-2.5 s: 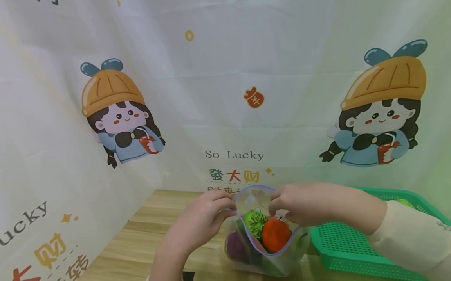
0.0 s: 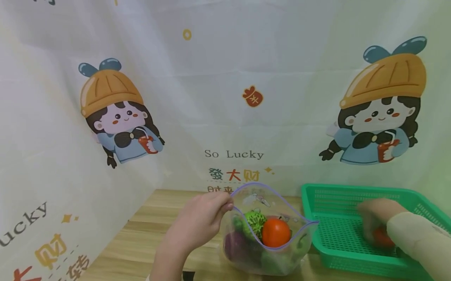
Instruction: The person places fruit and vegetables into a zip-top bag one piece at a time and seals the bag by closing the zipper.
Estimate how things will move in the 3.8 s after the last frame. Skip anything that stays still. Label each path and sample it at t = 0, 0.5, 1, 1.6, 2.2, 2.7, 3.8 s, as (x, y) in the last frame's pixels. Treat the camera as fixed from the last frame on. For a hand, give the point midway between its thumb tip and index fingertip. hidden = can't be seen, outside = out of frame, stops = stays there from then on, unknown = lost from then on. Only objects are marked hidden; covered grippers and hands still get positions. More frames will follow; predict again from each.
orange persimmon: (383, 237) (371, 240) (322, 180) (288, 207) (260, 246) stops
left hand: (226, 204) (227, 204) (228, 204) (229, 203) (223, 201) (216, 192) (221, 191)
right hand: (349, 218) (343, 218) (306, 178) (271, 203) (277, 216) (289, 202) (290, 194)

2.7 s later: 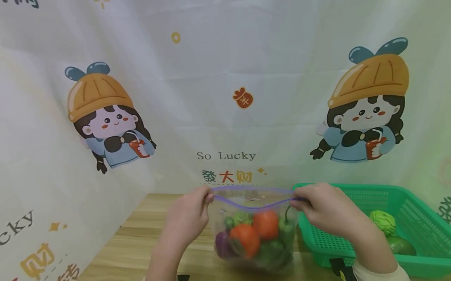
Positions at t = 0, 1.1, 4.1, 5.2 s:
small light green cabbage: (382, 223) (382, 223) (328, 214) (276, 185)
left hand: (208, 194) (213, 193) (212, 194) (224, 199)
right hand: (280, 202) (282, 193) (312, 209) (263, 186)

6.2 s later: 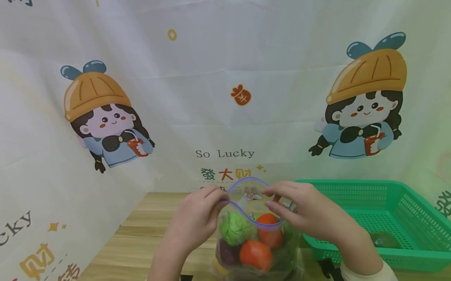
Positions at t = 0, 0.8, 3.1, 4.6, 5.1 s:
dark green avocado: (384, 242) (384, 242) (363, 216) (252, 205) (252, 213)
right hand: (256, 197) (259, 199) (329, 202) (251, 195) (271, 208)

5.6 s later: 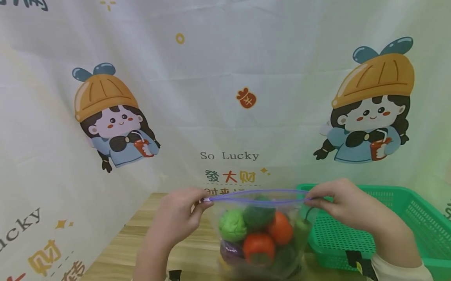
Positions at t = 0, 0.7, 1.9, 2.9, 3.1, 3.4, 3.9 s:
clear zip-top bag with purple zipper: (260, 236) (267, 230) (270, 235) (251, 240) (252, 242) (256, 254) hidden
left hand: (207, 199) (211, 199) (220, 207) (191, 201) (189, 204) (188, 214) unknown
right hand: (293, 203) (227, 216) (230, 209) (295, 205) (298, 211) (305, 222) unknown

